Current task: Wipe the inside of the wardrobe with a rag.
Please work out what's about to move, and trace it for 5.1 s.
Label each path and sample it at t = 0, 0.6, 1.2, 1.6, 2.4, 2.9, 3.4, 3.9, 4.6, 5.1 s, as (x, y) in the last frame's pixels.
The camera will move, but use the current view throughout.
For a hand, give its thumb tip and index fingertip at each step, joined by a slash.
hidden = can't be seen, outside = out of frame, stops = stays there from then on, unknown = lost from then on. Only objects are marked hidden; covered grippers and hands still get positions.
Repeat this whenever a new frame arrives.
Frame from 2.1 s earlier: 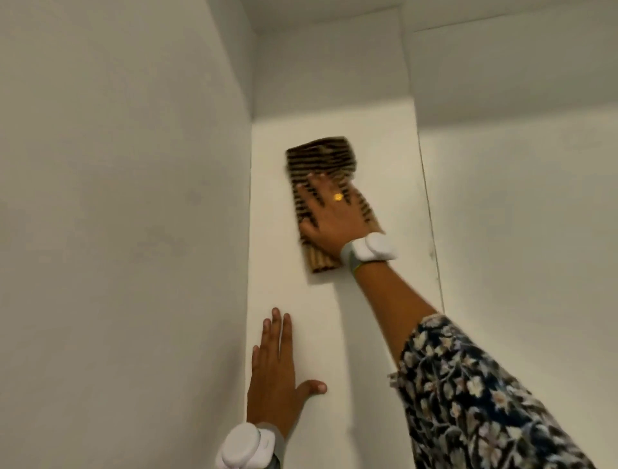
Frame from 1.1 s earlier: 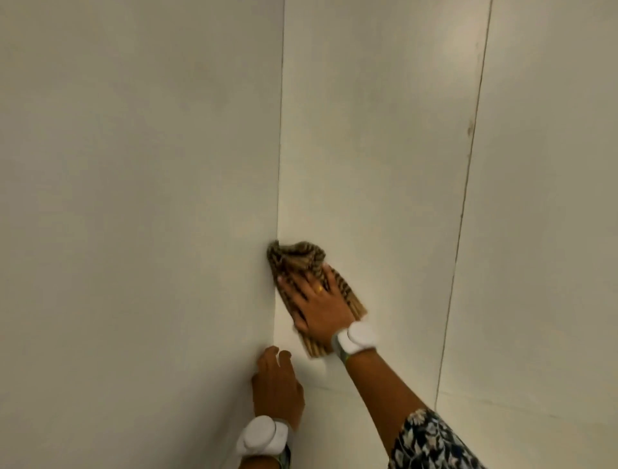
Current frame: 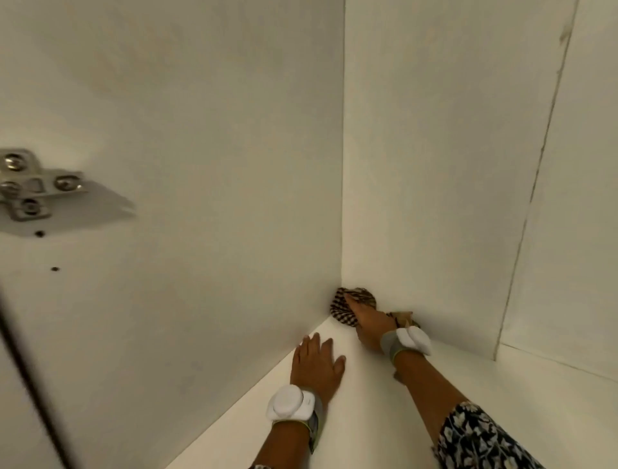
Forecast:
brown and black striped rag: (361, 308) (267, 154) outside (331, 159) (320, 48) (284, 244) (218, 381) (304, 346) (322, 360) outside
left hand: (342, 364)/(333, 380) (214, 298)/(213, 268) (187, 207)/(179, 181) (190, 176)/(172, 131) (193, 178)/(176, 131) (188, 167)/(179, 133) (183, 334)/(188, 296) (267, 413)/(263, 370) (266, 410)/(264, 378) outside
right hand: (355, 320)/(349, 288) (242, 156)/(268, 112) outside (306, 150)/(323, 132) (289, 32)/(309, 7) (244, 251)/(267, 214) (206, 405)/(242, 365) (283, 361)/(298, 326) (303, 373)/(317, 343) outside

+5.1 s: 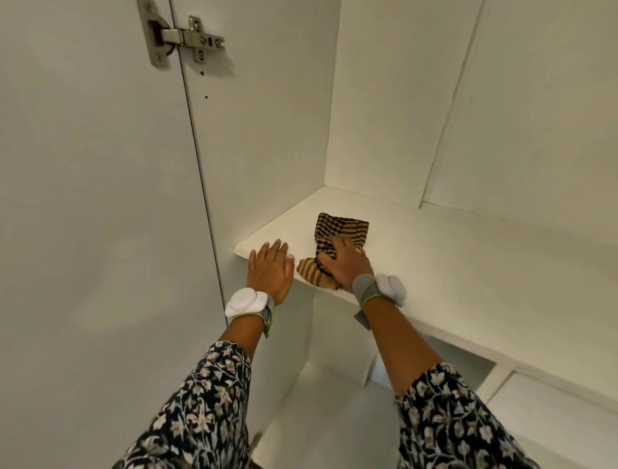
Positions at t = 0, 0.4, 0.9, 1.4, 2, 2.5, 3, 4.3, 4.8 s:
brown and black striped rag: (334, 246) (325, 288) (298, 316) (272, 294) (274, 310) (279, 273) (301, 295) (287, 342) (301, 342)
left hand: (288, 257)/(284, 242) (271, 305)/(272, 269) (253, 334)/(250, 304) (250, 334)/(242, 310) (247, 344)/(245, 328) (245, 343)/(243, 329) (244, 344)/(245, 330) (265, 362)/(269, 344) (268, 360)/(271, 345)
right hand: (320, 256)/(328, 240) (314, 314)/(322, 298) (299, 322)/(304, 309) (272, 292)/(276, 281) (265, 318)/(268, 296) (268, 283)/(272, 262) (294, 295)/(301, 281) (278, 342)/(287, 328) (297, 337)/(305, 331)

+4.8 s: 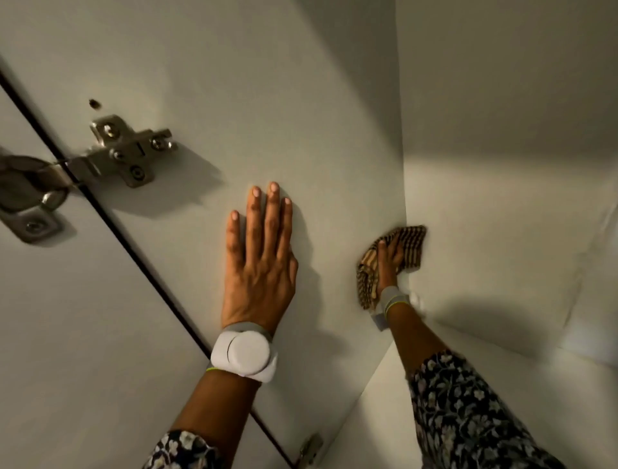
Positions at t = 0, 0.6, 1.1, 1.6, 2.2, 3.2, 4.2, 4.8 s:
brown and black striped rag: (386, 259) (315, 333) (352, 416) (397, 339) (461, 328) (465, 298) outside (607, 354)
left hand: (284, 248)/(280, 197) (282, 247)/(283, 195) (346, 341)/(352, 311) (371, 347)/(368, 326) (423, 393)/(388, 357) (426, 394)/(389, 359) (554, 452)/(510, 384) (548, 450)/(510, 384)
right hand: (375, 246)/(394, 239) (296, 336)/(321, 308) (321, 426)/(342, 391) (374, 346)/(394, 328) (468, 342)/(462, 336) (495, 324)/(480, 314) outside (617, 386)/(611, 374)

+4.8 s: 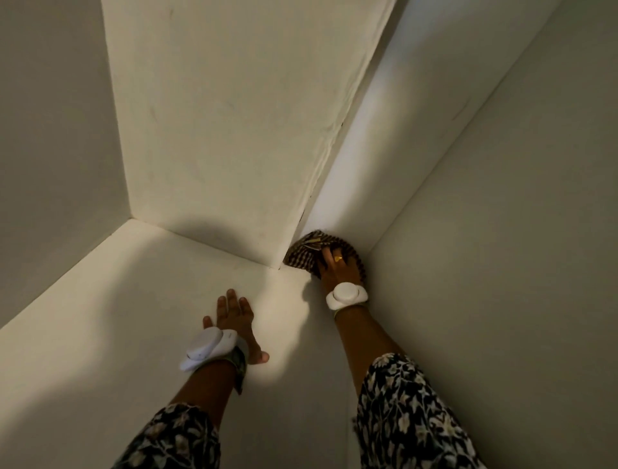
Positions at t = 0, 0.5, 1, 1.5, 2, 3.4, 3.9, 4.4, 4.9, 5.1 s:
brown and black striped rag: (323, 254) (445, 101) (304, 288) (86, 310) (297, 401) outside outside outside outside (474, 468)
left hand: (263, 354)/(241, 295) (264, 354)/(240, 296) (239, 348)/(222, 299) outside outside (239, 439)/(223, 373) unknown
right hand: (324, 280)/(322, 272) (420, 144)/(441, 116) (275, 308)/(291, 289) (43, 353)/(46, 321) (256, 426)/(274, 386) outside outside outside outside/(481, 462) outside/(457, 434)

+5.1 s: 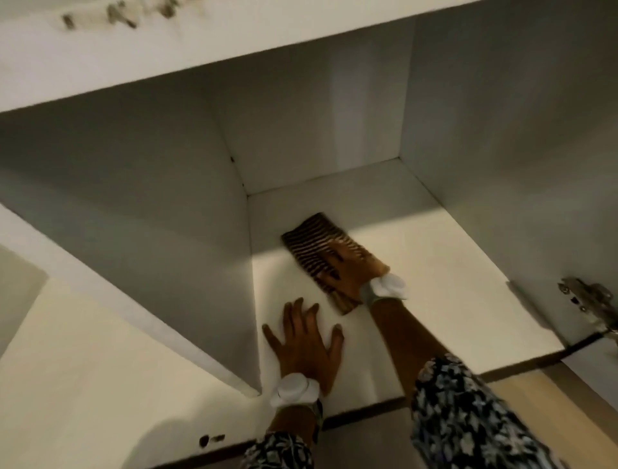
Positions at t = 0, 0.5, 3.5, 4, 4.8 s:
brown and black striped rag: (331, 258) (368, 239) (240, 219) (236, 185) (422, 230)
right hand: (320, 274)/(318, 246) (341, 244)/(344, 225) (217, 219)/(225, 201) (233, 204)/(239, 187) (414, 253)/(413, 234)

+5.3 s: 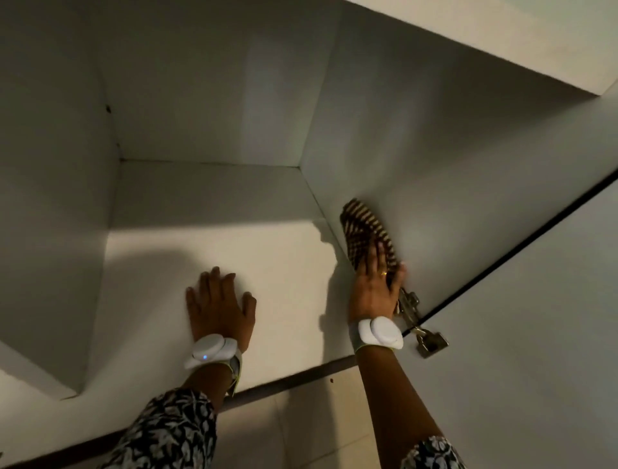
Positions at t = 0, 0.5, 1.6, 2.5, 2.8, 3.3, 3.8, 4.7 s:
brown and black striped rag: (369, 244) (367, 120) (298, 201) (342, 285) (306, 317) outside hidden hidden
left hand: (246, 294)/(229, 274) (245, 281)/(225, 272) (248, 284)/(231, 276) (244, 289)/(232, 272) (254, 319)/(245, 318) (260, 439)/(248, 444) unknown
right hand: (366, 274)/(370, 239) (350, 163)/(354, 130) (283, 217)/(284, 201) (327, 313)/(334, 287) (303, 368)/(297, 334) outside/(268, 465) unknown

